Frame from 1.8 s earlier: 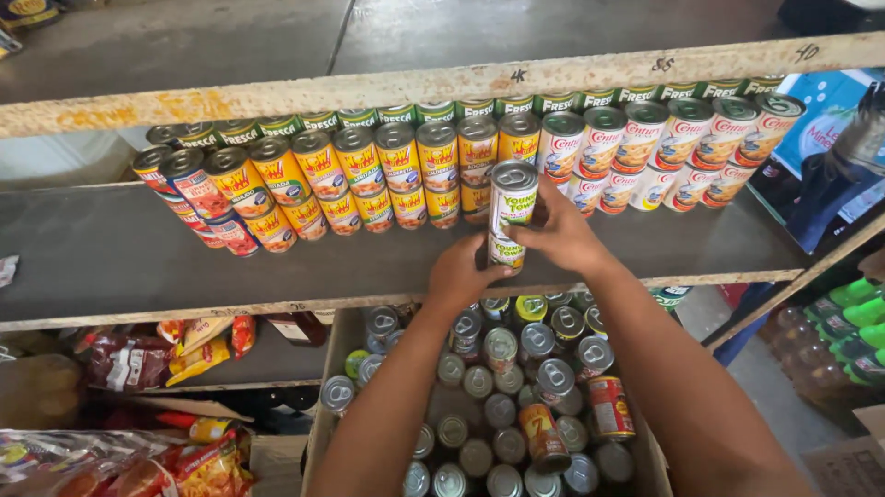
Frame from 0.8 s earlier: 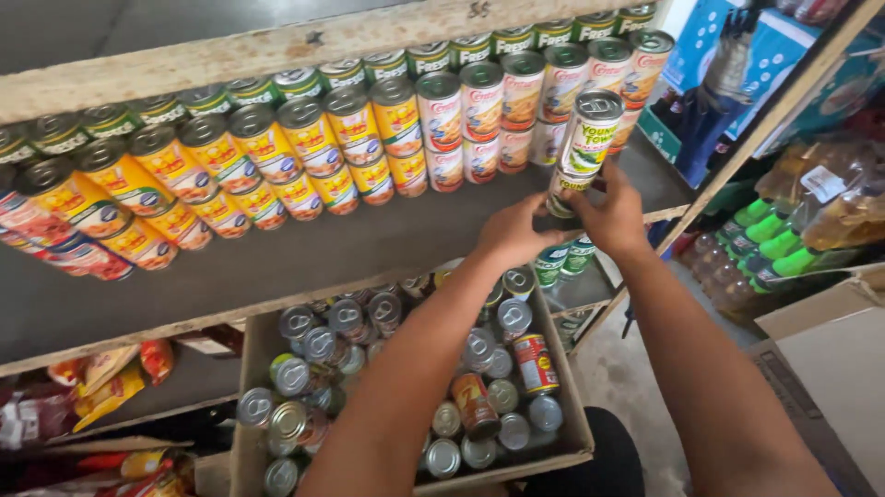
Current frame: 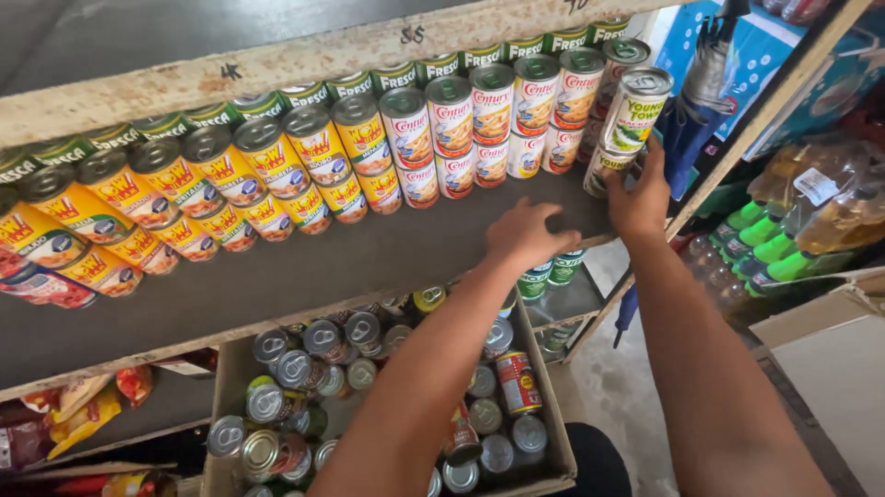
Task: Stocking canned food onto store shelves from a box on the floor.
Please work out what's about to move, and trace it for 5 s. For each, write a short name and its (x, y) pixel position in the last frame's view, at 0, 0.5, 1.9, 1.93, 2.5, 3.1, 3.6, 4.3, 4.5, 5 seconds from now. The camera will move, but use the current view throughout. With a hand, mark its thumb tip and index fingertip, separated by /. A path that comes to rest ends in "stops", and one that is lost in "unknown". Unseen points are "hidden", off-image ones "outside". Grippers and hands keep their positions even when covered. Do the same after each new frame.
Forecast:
left hand: (579, 238)/(560, 208) (596, 222)/(595, 177) (323, 460)/(325, 439) (326, 460)/(328, 439) (366, 445)/(363, 400) (356, 411)/(339, 378) (343, 427)/(340, 406) (341, 439)/(351, 428) (329, 476)/(352, 453) (319, 479)/(343, 443)
right hand: (604, 171)/(651, 131) (607, 172)/(651, 125) (371, 447)/(356, 420) (373, 454)/(356, 424) (399, 475)/(385, 430) (389, 446)/(379, 407) (397, 427)/(382, 402) (393, 432)/(375, 412) (386, 454)/(367, 430) (390, 488)/(364, 465)

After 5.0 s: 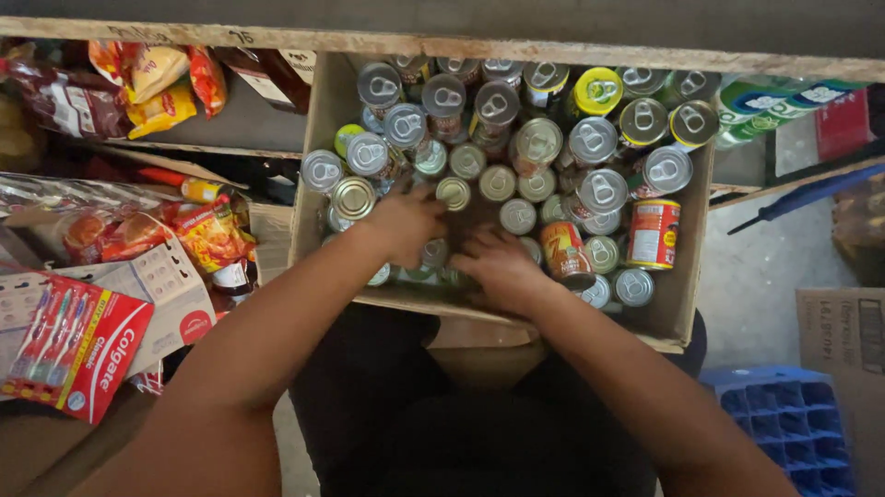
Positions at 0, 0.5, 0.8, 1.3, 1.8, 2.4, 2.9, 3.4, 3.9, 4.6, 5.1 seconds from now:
white and green Young's Town can: hidden hidden hidden hidden hidden hidden hidden (571, 234) (586, 230) (590, 248) (713, 152)
orange-labelled can: (566, 254) (566, 254) (567, 252) (571, 248) (554, 251) (517, 256) stops
left hand: (409, 260)/(437, 238) (426, 240)/(431, 236) (468, 265)/(463, 252) (510, 279)/(519, 239) (469, 224)/(462, 202) (533, 215)/(535, 177) (529, 226)/(531, 167) (556, 195)/(567, 187) (551, 228)/(574, 197) (549, 261)/(557, 227) (626, 172)/(624, 113)
right hand: (472, 295)/(455, 265) (473, 288)/(451, 257) (519, 234)/(521, 198) (563, 292)/(582, 231) (477, 260)/(488, 212) (543, 266)/(554, 259) (538, 264)/(558, 234) (550, 259)/(585, 222) (557, 256)/(589, 211) (563, 274)/(586, 232) (654, 195)/(715, 124)

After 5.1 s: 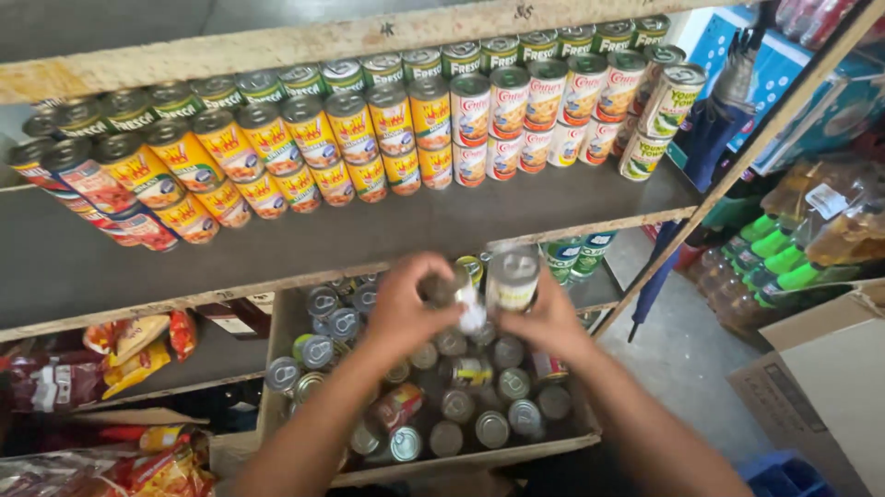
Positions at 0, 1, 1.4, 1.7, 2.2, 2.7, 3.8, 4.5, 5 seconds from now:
white and green Young's Town can: (513, 280) (491, 200) (501, 183) (465, 152) (449, 153) (473, 160) (616, 116) (622, 108) (624, 101)
white and green Young's Town can: (454, 294) (422, 197) (435, 206) (450, 214) (451, 210) (470, 214) (595, 168) (601, 160) (602, 154)
left hand: (463, 308)/(444, 277) (449, 212)/(403, 164) (451, 223)/(422, 188) (460, 231)/(444, 195) (468, 227)/(439, 199) (468, 233)/(456, 199) (585, 211)/(582, 179) (585, 204)/(590, 175) (579, 205)/(595, 167)
right hand: (493, 316)/(507, 265) (482, 228)/(495, 173) (480, 212)/(508, 164) (454, 185)/(470, 134) (435, 192)/(454, 136) (461, 206)/(484, 169) (592, 174)/(636, 122) (600, 173)/(644, 127) (607, 171)/(627, 137)

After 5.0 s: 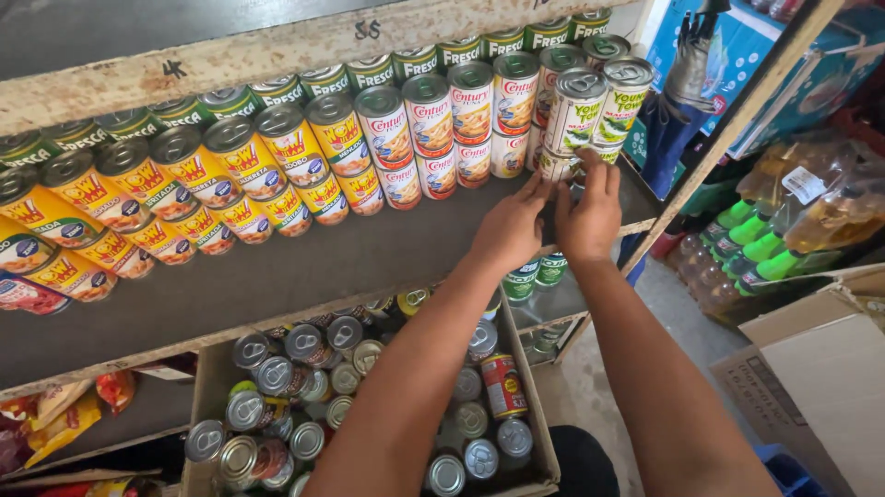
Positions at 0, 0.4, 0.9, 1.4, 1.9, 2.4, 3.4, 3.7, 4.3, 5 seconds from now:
white and green Young's Town can: (575, 110) (577, 114) (570, 134) stops
white and green Young's Town can: (559, 166) (558, 170) (555, 183) stops
white and green Young's Town can: hidden hidden hidden hidden hidden (460, 373) (485, 348) (496, 346) (501, 347) (486, 334)
dark red can: hidden hidden hidden (414, 342) (414, 342) (414, 342) (422, 346) (375, 446) stops
left hand: (536, 222)/(551, 180) (534, 221)/(545, 186) (449, 301)/(458, 289) (414, 440)/(418, 422) (455, 430)/(445, 398) (471, 406)/(443, 370) (463, 372)/(459, 353) (463, 395)/(460, 345) (453, 407)/(457, 384) (435, 390)/(407, 334)
right hand: (564, 185)/(582, 149) (565, 187)/(583, 165) (539, 261)/(544, 253) (455, 388)/(444, 374) (477, 355)/(467, 341) (470, 361)/(458, 340) (484, 379)/(473, 343) (496, 374)/(484, 337) (500, 376)/(492, 334) (477, 372)/(482, 322)

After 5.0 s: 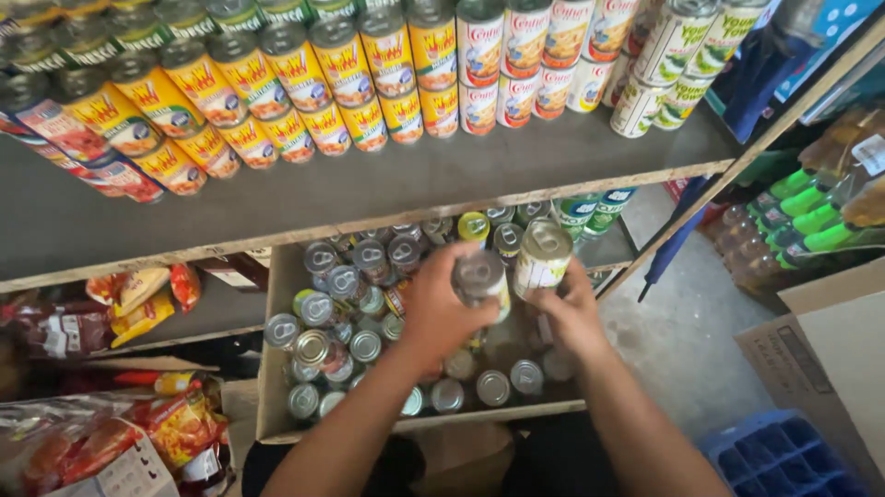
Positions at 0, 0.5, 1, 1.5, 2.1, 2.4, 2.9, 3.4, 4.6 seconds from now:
white and green Young's Town can: (542, 260) (493, 137) (493, 152) (465, 106) (457, 121) (464, 118) (523, 105) (602, 70) hidden
white and green Young's Town can: (480, 283) (424, 154) (430, 160) (452, 176) (453, 180) (459, 177) (512, 162) (584, 126) (593, 127)
left hand: (495, 301)/(473, 247) (442, 165)/(415, 104) (449, 178)/(414, 129) (466, 204)/(442, 161) (468, 204)/(439, 163) (468, 202)/(445, 159) (516, 183)/(494, 166) (583, 149)/(561, 134) (514, 298)/(513, 282)
right hand: (531, 293)/(538, 249) (473, 166)/(506, 117) (477, 184)/(506, 127) (444, 143)/(461, 93) (435, 162)/(467, 101) (451, 183)/(485, 126) (510, 172)/(549, 140) (582, 153)/(644, 96) (536, 349)/(510, 315)

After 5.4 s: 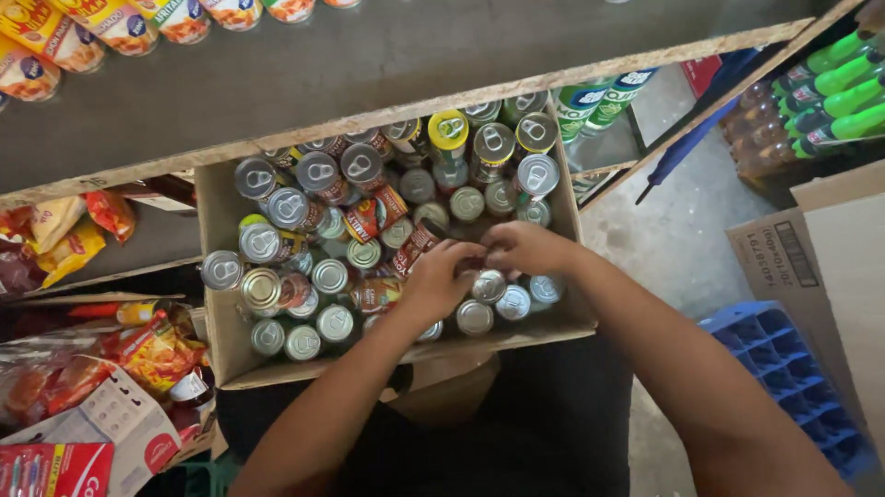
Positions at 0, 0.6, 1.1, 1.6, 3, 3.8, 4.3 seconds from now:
white and green Young's Town can: hidden hidden hidden hidden (361, 46) (383, 42) (397, 38)
left hand: (474, 277)/(480, 250) (519, 316)/(525, 303) (511, 296)/(506, 293) (501, 310)/(489, 276) (387, 50)/outside (416, 76)/(356, 15) (426, 80)/(366, 3)
right hand: (487, 263)/(483, 255) (527, 255)/(532, 251) (513, 249)/(496, 210) (520, 258)/(527, 252) (455, 64)/outside (449, 88)/(447, 13) (441, 103)/(453, 16)

